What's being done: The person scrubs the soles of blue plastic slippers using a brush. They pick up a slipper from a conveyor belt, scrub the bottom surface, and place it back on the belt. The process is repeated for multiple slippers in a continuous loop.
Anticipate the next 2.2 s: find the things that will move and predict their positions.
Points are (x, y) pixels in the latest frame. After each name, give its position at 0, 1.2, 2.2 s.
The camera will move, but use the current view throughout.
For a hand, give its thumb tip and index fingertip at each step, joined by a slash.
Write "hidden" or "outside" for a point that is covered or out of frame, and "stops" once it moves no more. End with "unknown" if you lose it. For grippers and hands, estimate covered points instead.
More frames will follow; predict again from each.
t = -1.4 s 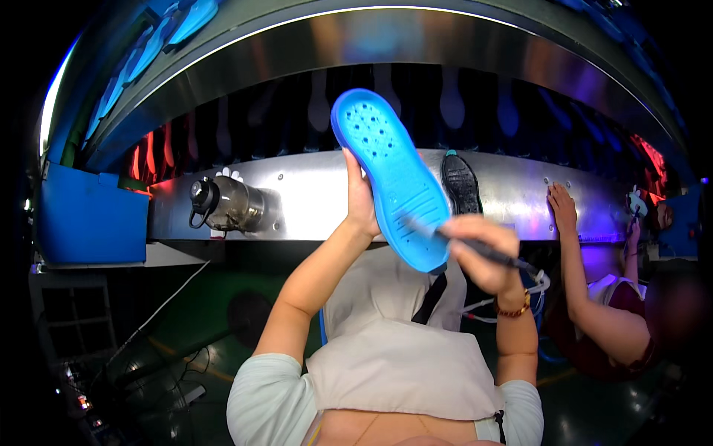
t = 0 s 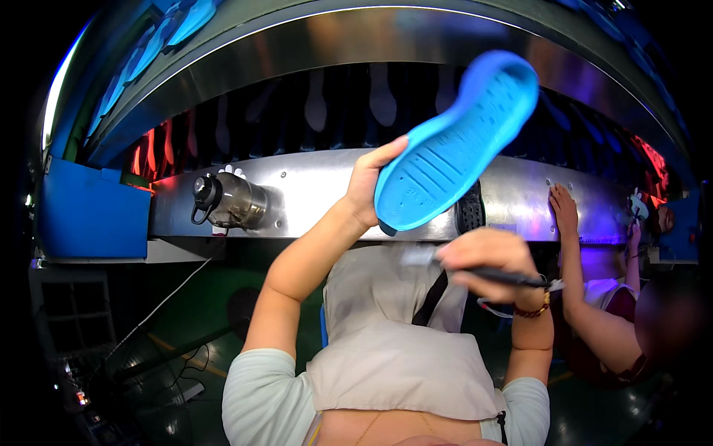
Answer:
blue slipper sole: (457, 145) (439, 203) outside
black-handled brush: (477, 270) (494, 198) (499, 229)
left hand: (397, 131)/(444, 144) (413, 187)/(437, 198) outside
right hand: (457, 273)/(452, 260) (489, 191)/(487, 184) (503, 223)/(496, 216)

